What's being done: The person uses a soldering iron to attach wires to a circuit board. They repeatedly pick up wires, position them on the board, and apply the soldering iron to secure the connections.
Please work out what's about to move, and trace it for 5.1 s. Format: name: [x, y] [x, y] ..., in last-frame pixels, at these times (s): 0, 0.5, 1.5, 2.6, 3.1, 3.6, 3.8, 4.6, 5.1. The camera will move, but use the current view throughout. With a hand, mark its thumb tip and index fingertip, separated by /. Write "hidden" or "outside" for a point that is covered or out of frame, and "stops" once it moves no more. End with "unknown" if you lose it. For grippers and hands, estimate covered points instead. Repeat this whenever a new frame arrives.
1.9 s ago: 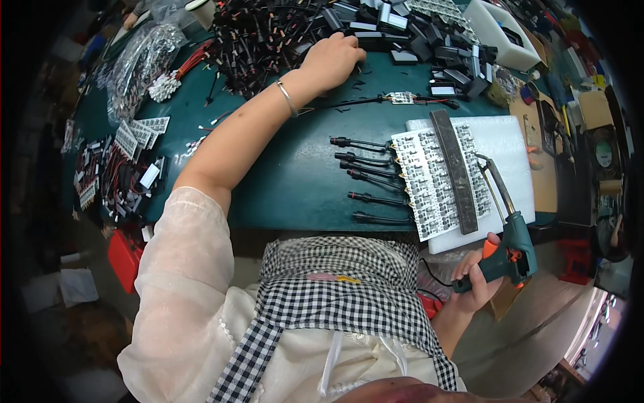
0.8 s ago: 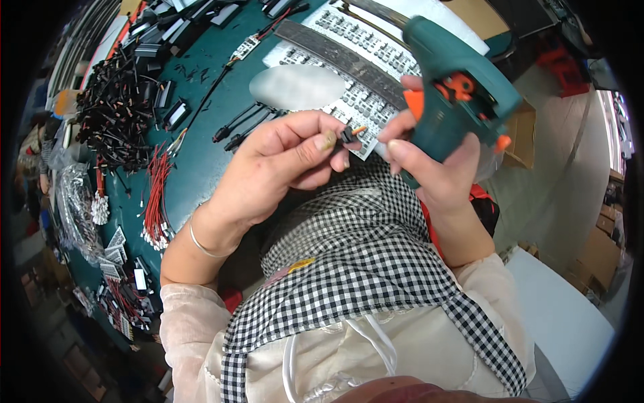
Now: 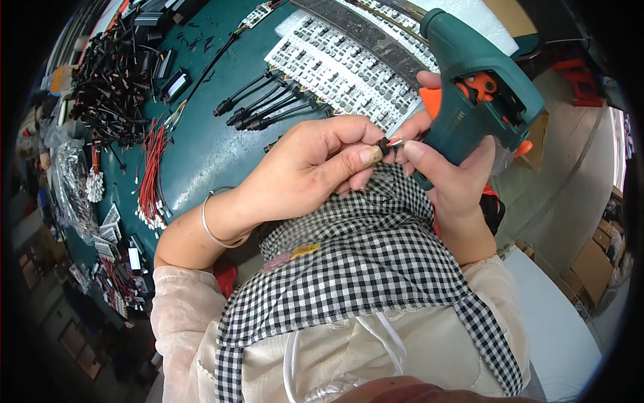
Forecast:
green soldering gun: [471, 76] [468, 79] [474, 88] [451, 87] [462, 92] [481, 103] [469, 106] [527, 199] [521, 200]
black connector cable: [383, 147] [384, 147] [380, 141] [389, 166] [385, 186] [388, 158] [381, 148] [354, 135] [351, 132]
left hand: [378, 150]/[385, 157] [375, 154]/[383, 158] [375, 148]/[382, 151] [380, 169]/[382, 162] [394, 189]/[392, 185] [385, 164]/[375, 172] [381, 155]/[367, 160] [355, 149]/[334, 148] [358, 143]/[324, 151]
right hand: [410, 138]/[426, 73] [404, 138]/[427, 75] [397, 146]/[420, 89] [400, 155]/[412, 91] [410, 165]/[418, 90] [407, 162]/[426, 96] [401, 154]/[419, 104] [505, 244]/[496, 181] [495, 245]/[493, 190]

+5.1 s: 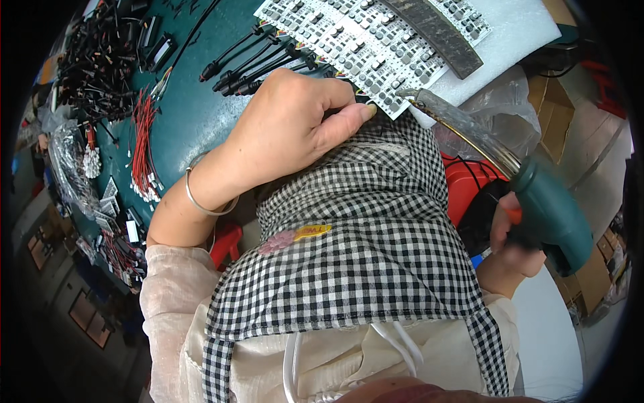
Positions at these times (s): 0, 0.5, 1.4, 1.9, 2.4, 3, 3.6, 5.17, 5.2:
green soldering gun: [545, 207] [524, 203] [544, 188] [544, 197] [543, 205] [540, 206] [526, 202] [533, 205] [535, 206]
left hand: [368, 113]/[327, 121] [364, 109]/[333, 122] [365, 105]/[335, 124] [365, 104]/[334, 126] [360, 107]/[342, 123] [354, 108]/[339, 124] [364, 115]/[333, 125] [371, 114]/[347, 125] [372, 114]/[349, 126]
right hand: [510, 250]/[517, 186] [485, 239]/[498, 195] [508, 235]/[510, 169] [506, 243]/[506, 177] [507, 243]/[510, 183] [501, 247]/[504, 189] [486, 240]/[501, 188] [497, 242]/[505, 191] [496, 242]/[504, 192]

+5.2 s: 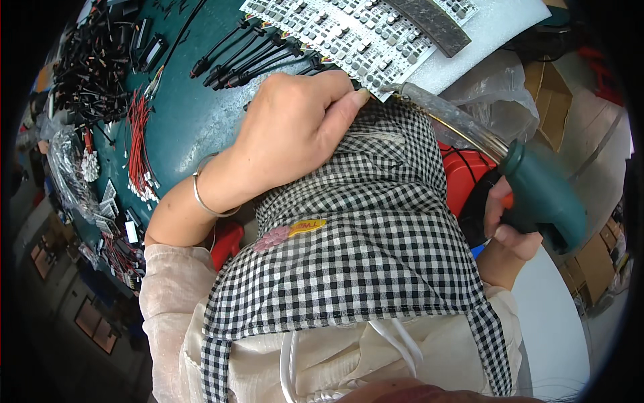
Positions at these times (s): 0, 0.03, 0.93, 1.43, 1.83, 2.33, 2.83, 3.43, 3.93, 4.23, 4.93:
green soldering gun: [536, 189] [539, 191] [543, 199] [548, 197] [545, 198] [537, 195] [524, 195] [518, 198] [548, 194] stops
black connector cable: [355, 85] [356, 84] [358, 83] [364, 91] [366, 94] hidden hidden hidden hidden [354, 87] [356, 88]
left hand: [362, 96]/[339, 109] [363, 96]/[341, 110] [359, 101]/[333, 108] [360, 102]/[345, 106] [356, 101]/[345, 101] [350, 108]/[338, 107] [346, 105]/[338, 107] [340, 106]/[343, 106] [338, 107]/[342, 107] [352, 109]/[339, 98] [360, 104]/[342, 106]
right hand: [500, 229]/[506, 176] [500, 229]/[506, 177] [498, 235]/[511, 184] [507, 235]/[515, 182] [503, 237]/[511, 185] [490, 232]/[503, 188] [479, 229]/[495, 185] [485, 236]/[498, 180] [504, 236]/[509, 167] stops

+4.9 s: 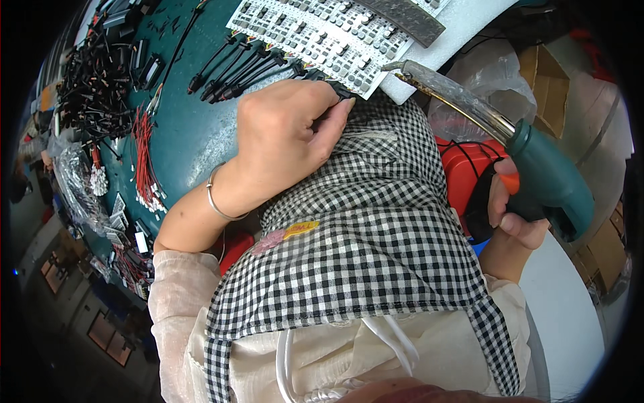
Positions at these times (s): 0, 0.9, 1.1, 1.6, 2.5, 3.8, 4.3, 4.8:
green soldering gun: [543, 173] [542, 180] [543, 179] [542, 180] [520, 183] [552, 170] [567, 148] [465, 20]
black connector cable: [340, 92] [345, 95] [333, 92] hidden hidden hidden [318, 98] [291, 128]
left hand: [346, 106]/[329, 110] [340, 106]/[325, 107] [344, 98]/[337, 75] [347, 98]/[350, 90] [349, 100]/[350, 96] [353, 95]/[354, 94] [329, 124]/[344, 97] [317, 136]/[316, 122]
right hand: [503, 220]/[506, 154] [504, 227]/[502, 161] [506, 224]/[508, 160] [502, 224]/[504, 161] [481, 220]/[490, 177] [514, 220]/[514, 145] [523, 200]/[522, 115] [433, 105]/[405, 20]

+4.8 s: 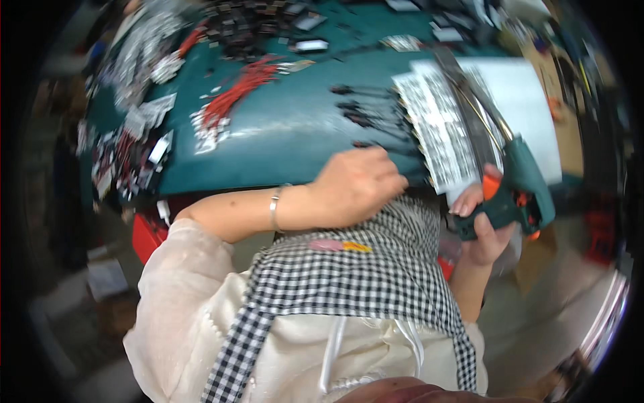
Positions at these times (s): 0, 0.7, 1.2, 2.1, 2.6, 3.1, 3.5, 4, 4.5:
green soldering gun: [519, 181] [505, 162] [530, 178] [524, 173] [560, 198] [556, 185] stops
black connector cable: [407, 180] [394, 197] stops
black rectangular plastic housing: [310, 45] [310, 45] [310, 45] [450, 206] [487, 212] [476, 190] [474, 185] [471, 180] [472, 177]
red and black wire lead: hidden hidden hidden [445, 232] [462, 196] [459, 206] [457, 193] [457, 182] [457, 188]
left hand: [389, 192]/[398, 183] [348, 171]/[347, 157] [255, 65]/[253, 59] [419, 212]/[464, 207] [440, 194]/[456, 187] [439, 204]/[441, 205] [441, 193]/[443, 192] [442, 183]/[443, 183] [442, 194]/[441, 193]
right hand: [481, 215]/[489, 161] [470, 202]/[475, 150] [488, 221]/[497, 162] [489, 224]/[498, 161] [502, 210]/[533, 179] [498, 181]/[531, 164] [492, 179]/[527, 161] [488, 180]/[523, 157] [485, 174]/[527, 162]

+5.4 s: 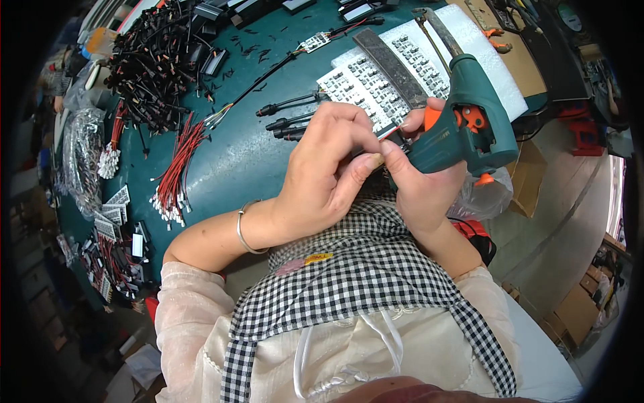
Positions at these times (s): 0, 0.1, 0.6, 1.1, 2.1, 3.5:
green soldering gun: [471, 109] [471, 109] [448, 115] [492, 127] [480, 150] [479, 128]
black rectangular plastic housing: [388, 134] [372, 144] hidden hidden hidden hidden
red and black wire lead: [382, 149] [387, 149] [384, 146] [322, 97] [309, 102] [311, 100]
left hand: [374, 154]/[372, 144] [374, 155]/[369, 144] [368, 147]/[366, 142] [315, 99]/[311, 101] [325, 96]/[311, 103] [324, 94]/[312, 99]
right hand: [378, 147]/[424, 102] [378, 150]/[424, 102] [366, 161]/[393, 123] [430, 165]/[445, 118] [457, 198]/[451, 166] [460, 180]/[457, 144]

